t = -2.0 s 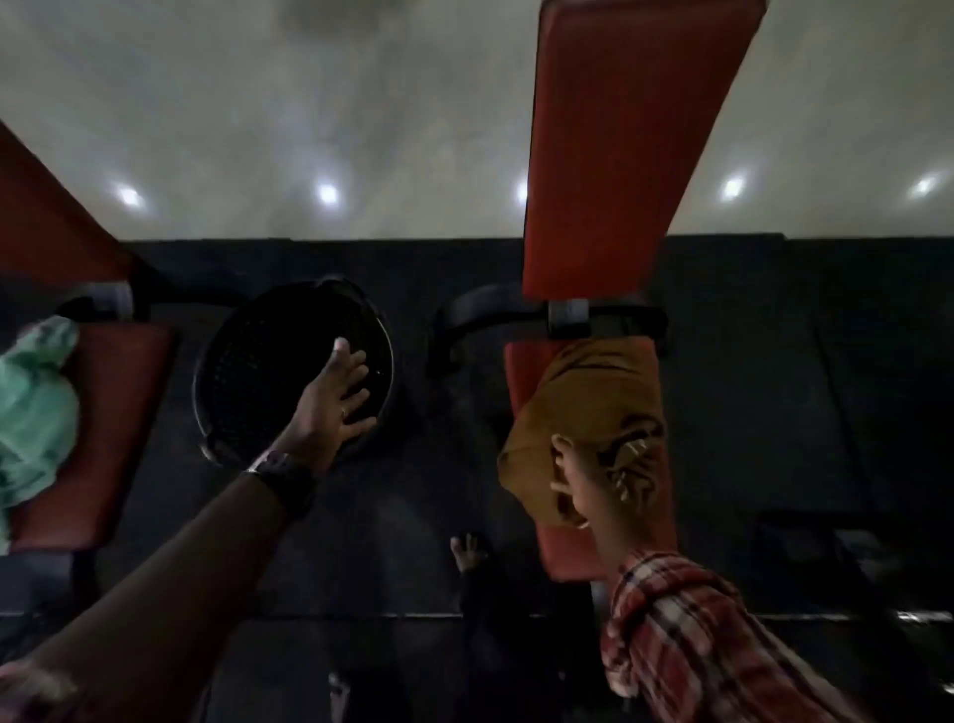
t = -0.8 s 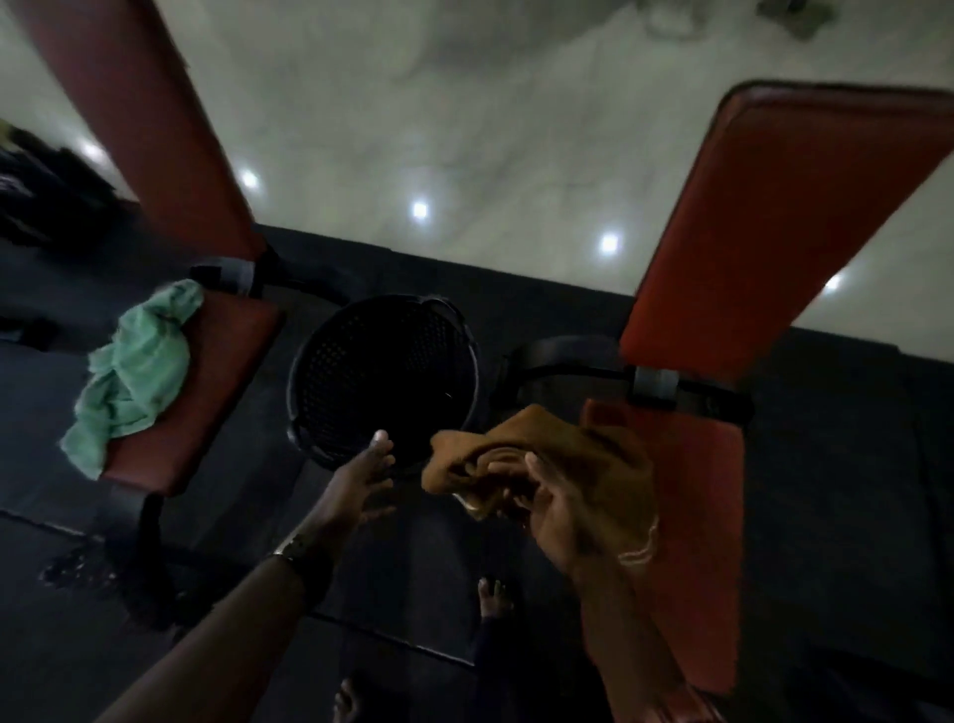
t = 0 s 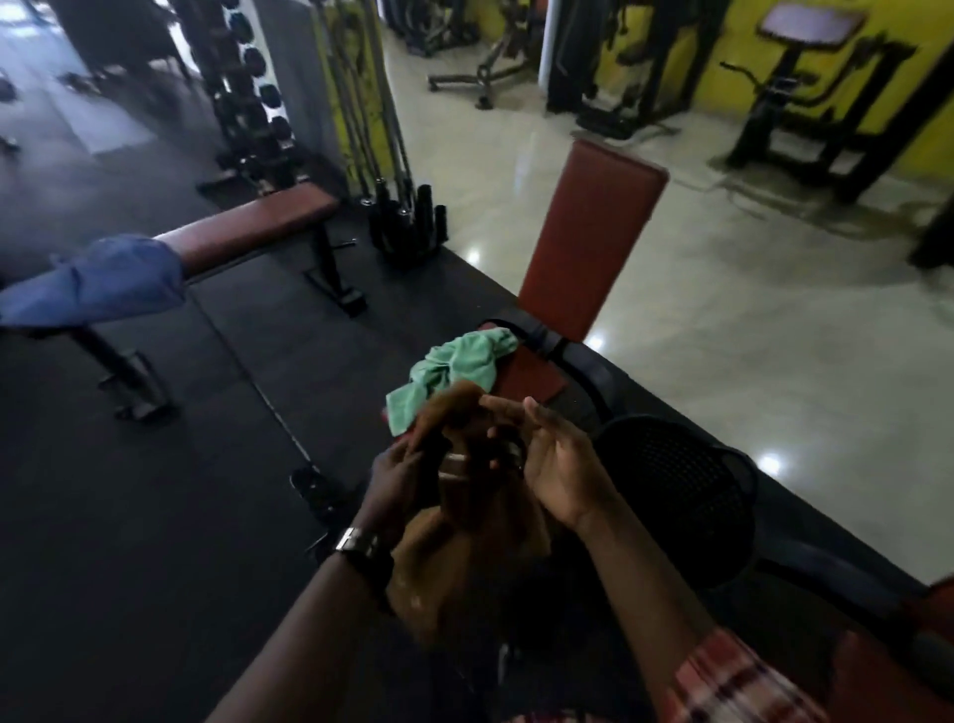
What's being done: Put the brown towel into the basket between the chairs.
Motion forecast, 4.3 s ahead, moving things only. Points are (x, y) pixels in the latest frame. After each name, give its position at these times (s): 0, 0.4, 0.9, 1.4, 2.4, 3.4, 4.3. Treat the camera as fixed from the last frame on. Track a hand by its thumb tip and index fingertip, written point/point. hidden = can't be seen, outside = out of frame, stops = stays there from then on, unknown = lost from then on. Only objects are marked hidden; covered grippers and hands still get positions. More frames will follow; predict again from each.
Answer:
brown towel: (462, 499) (337, 423) (358, 365) (346, 376) (323, 333) (757, 378) hidden
green towel: (450, 370) (450, 370) (450, 370) (450, 370) (447, 304) (838, 454) (738, 488)
left hand: (436, 451)/(446, 444) (305, 398)/(319, 404) (327, 374)/(335, 373) (315, 387)/(327, 390) (281, 291)/(309, 292) (740, 312)/(752, 329) (717, 346)/(733, 341)
right hand: (524, 402)/(484, 405) (446, 354)/(441, 354) (447, 375)/(452, 373) (441, 356)/(443, 360) (452, 197)/(450, 197) (888, 413)/(927, 364) (775, 387)/(767, 379)

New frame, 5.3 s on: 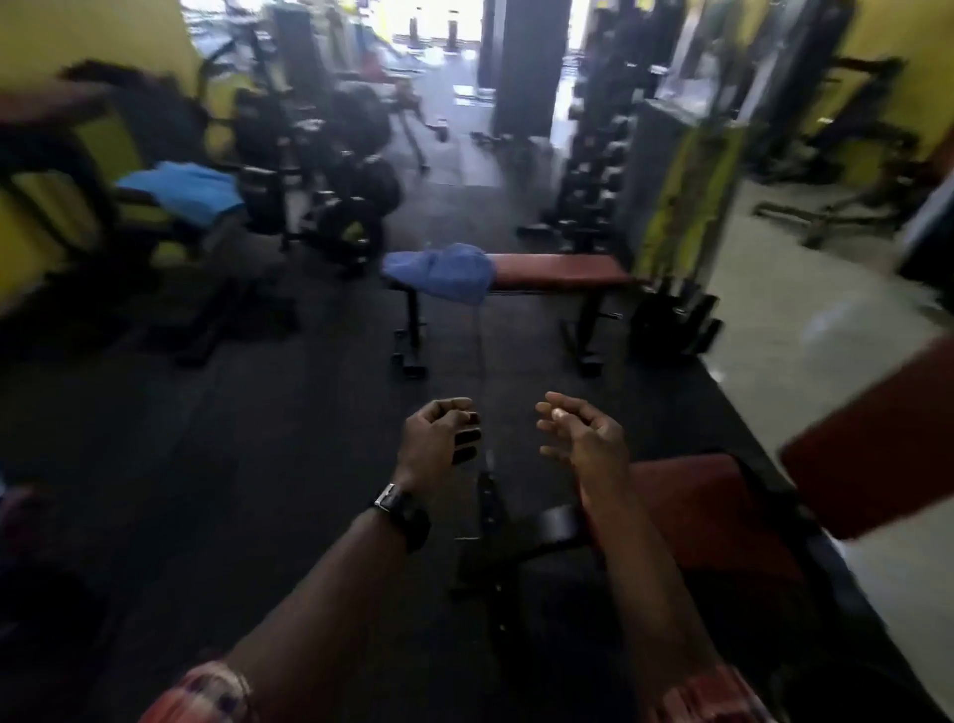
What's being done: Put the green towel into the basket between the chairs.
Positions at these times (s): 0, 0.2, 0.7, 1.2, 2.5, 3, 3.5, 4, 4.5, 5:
pale blue towel: hidden outside outside outside outside (111, 329) (138, 252) (115, 204) stops
left hand: (465, 415)/(474, 408) (241, 423)/(254, 412) outside outside outside (58, 237)/(51, 238) (82, 184)/(72, 175) (73, 140)/(72, 127) (93, 142)/(88, 133) (87, 145)/(80, 140)
right hand: (556, 415)/(546, 399) (349, 395)/(335, 382) (22, 398)/(2, 393) outside (66, 289)/(51, 286) (140, 208)/(130, 203) (163, 159)/(158, 158) (162, 142)/(161, 140) (157, 158)/(159, 161) (162, 174)/(171, 170)

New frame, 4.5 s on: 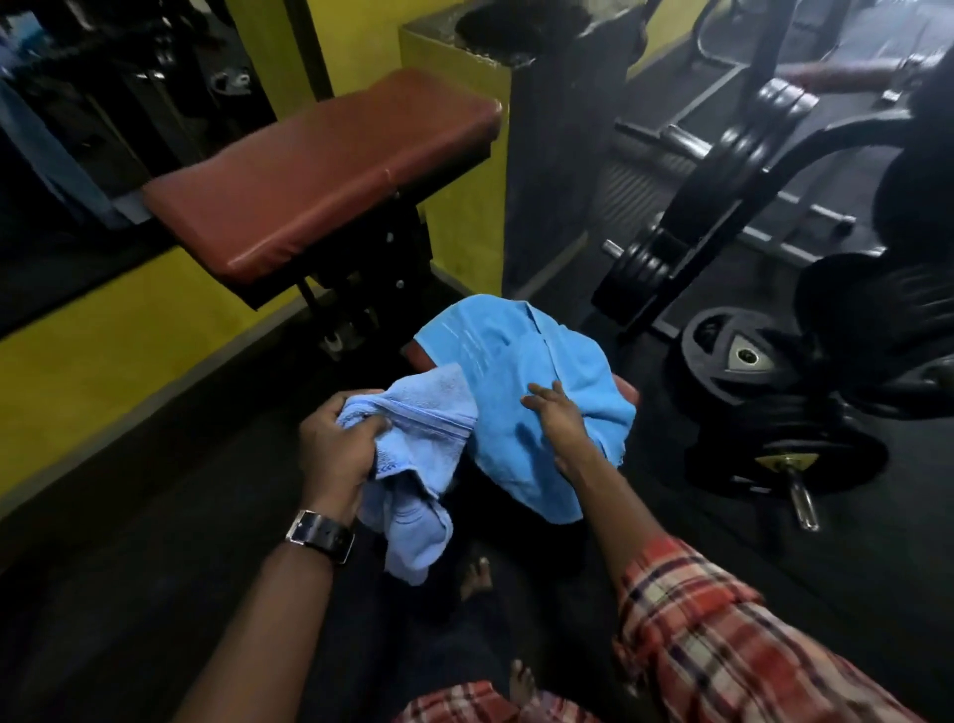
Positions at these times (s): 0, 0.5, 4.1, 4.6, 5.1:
pale blue towel: (417, 455) (407, 397) hidden hidden hidden
left hand: (386, 425)/(386, 398) (384, 384)/(379, 364) unknown

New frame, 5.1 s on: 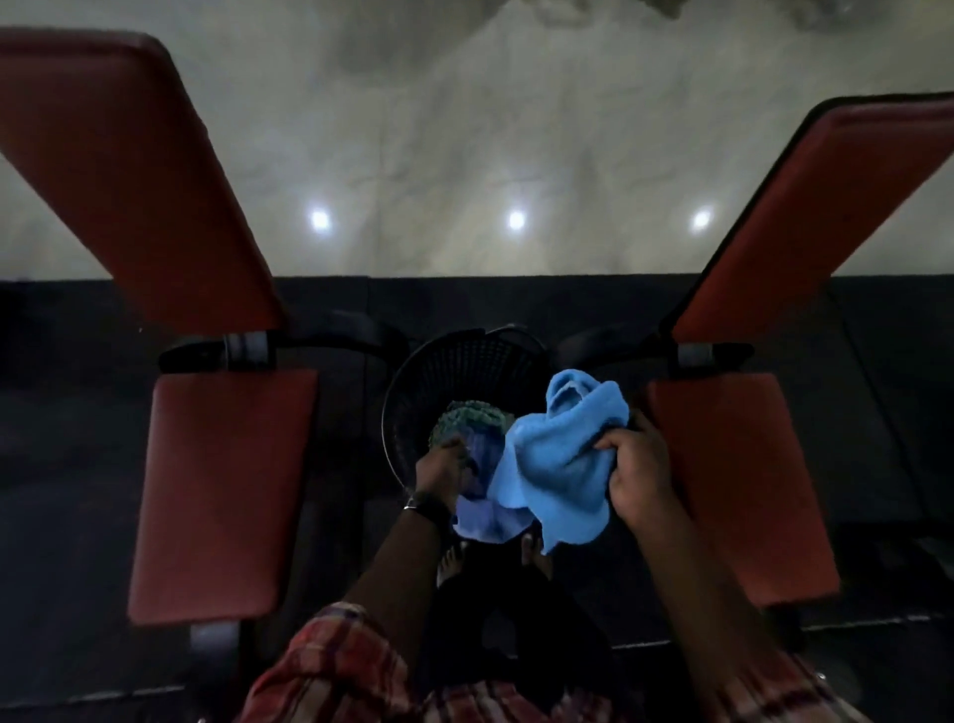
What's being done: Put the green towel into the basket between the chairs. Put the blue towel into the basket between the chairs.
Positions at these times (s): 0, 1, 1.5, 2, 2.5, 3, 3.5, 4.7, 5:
pale blue towel: (486, 480) (496, 494) (471, 453) (445, 412) hidden hidden hidden hidden hidden
turquoise towel: (560, 459) (526, 405) (511, 391) (481, 452) stops
left hand: (463, 445)/(463, 444) (469, 429)/(449, 409) (451, 456)/(447, 423) (476, 420)/(469, 410) (721, 482)/(733, 487) outside outside outside outside
right hand: (598, 445)/(589, 424) (572, 389)/(567, 367) (539, 363)/(530, 347) (518, 390)/(513, 383) (793, 526)/(775, 511) outside outside outside outside

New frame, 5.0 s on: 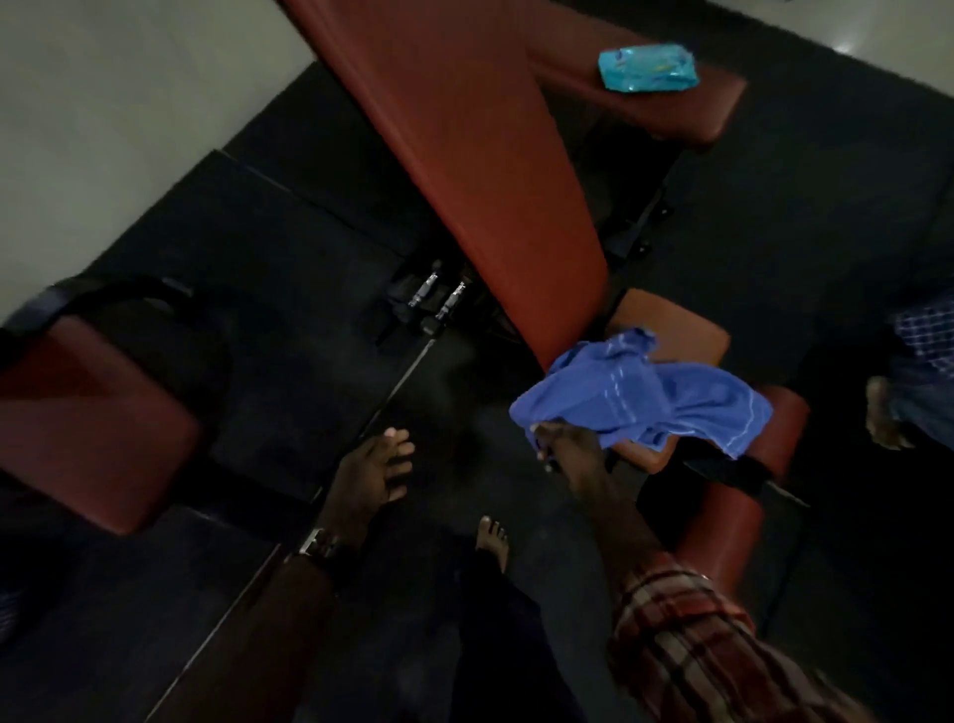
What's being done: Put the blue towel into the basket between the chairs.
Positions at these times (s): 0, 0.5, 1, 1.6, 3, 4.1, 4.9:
royal blue towel: (634, 395) outside outside hidden hidden hidden hidden
left hand: (392, 436)/(408, 435) outside outside unknown
right hand: (539, 432)/(539, 442) (224, 679)/(197, 719) unknown

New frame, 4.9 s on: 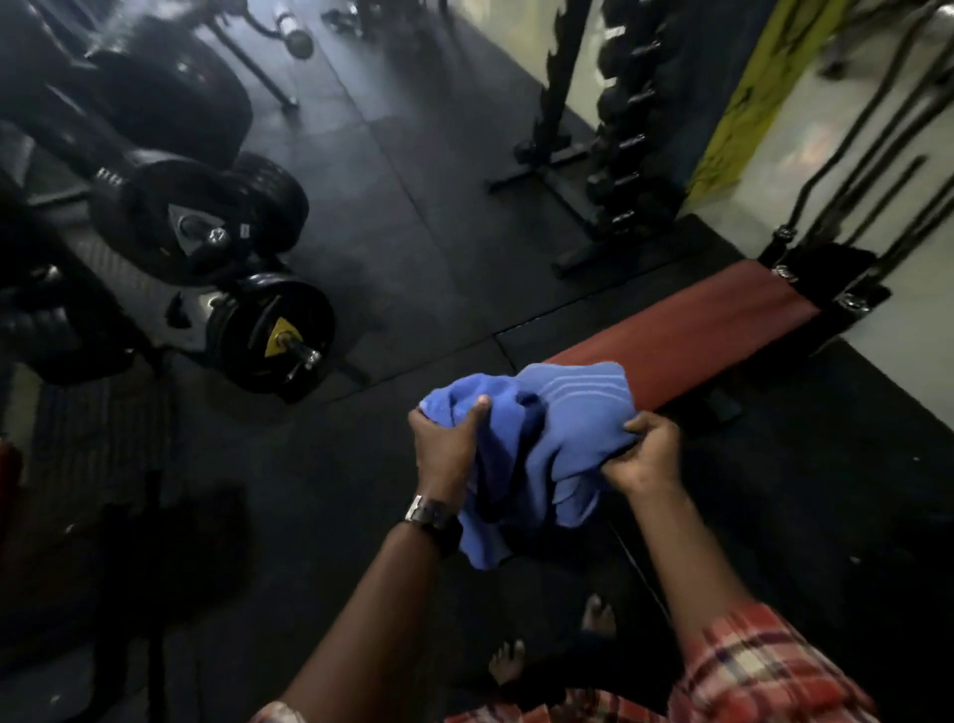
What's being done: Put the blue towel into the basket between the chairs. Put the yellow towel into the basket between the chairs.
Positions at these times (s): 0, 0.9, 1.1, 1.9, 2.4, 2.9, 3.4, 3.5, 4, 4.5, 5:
left hand: (484, 399)/(455, 402) outside unknown

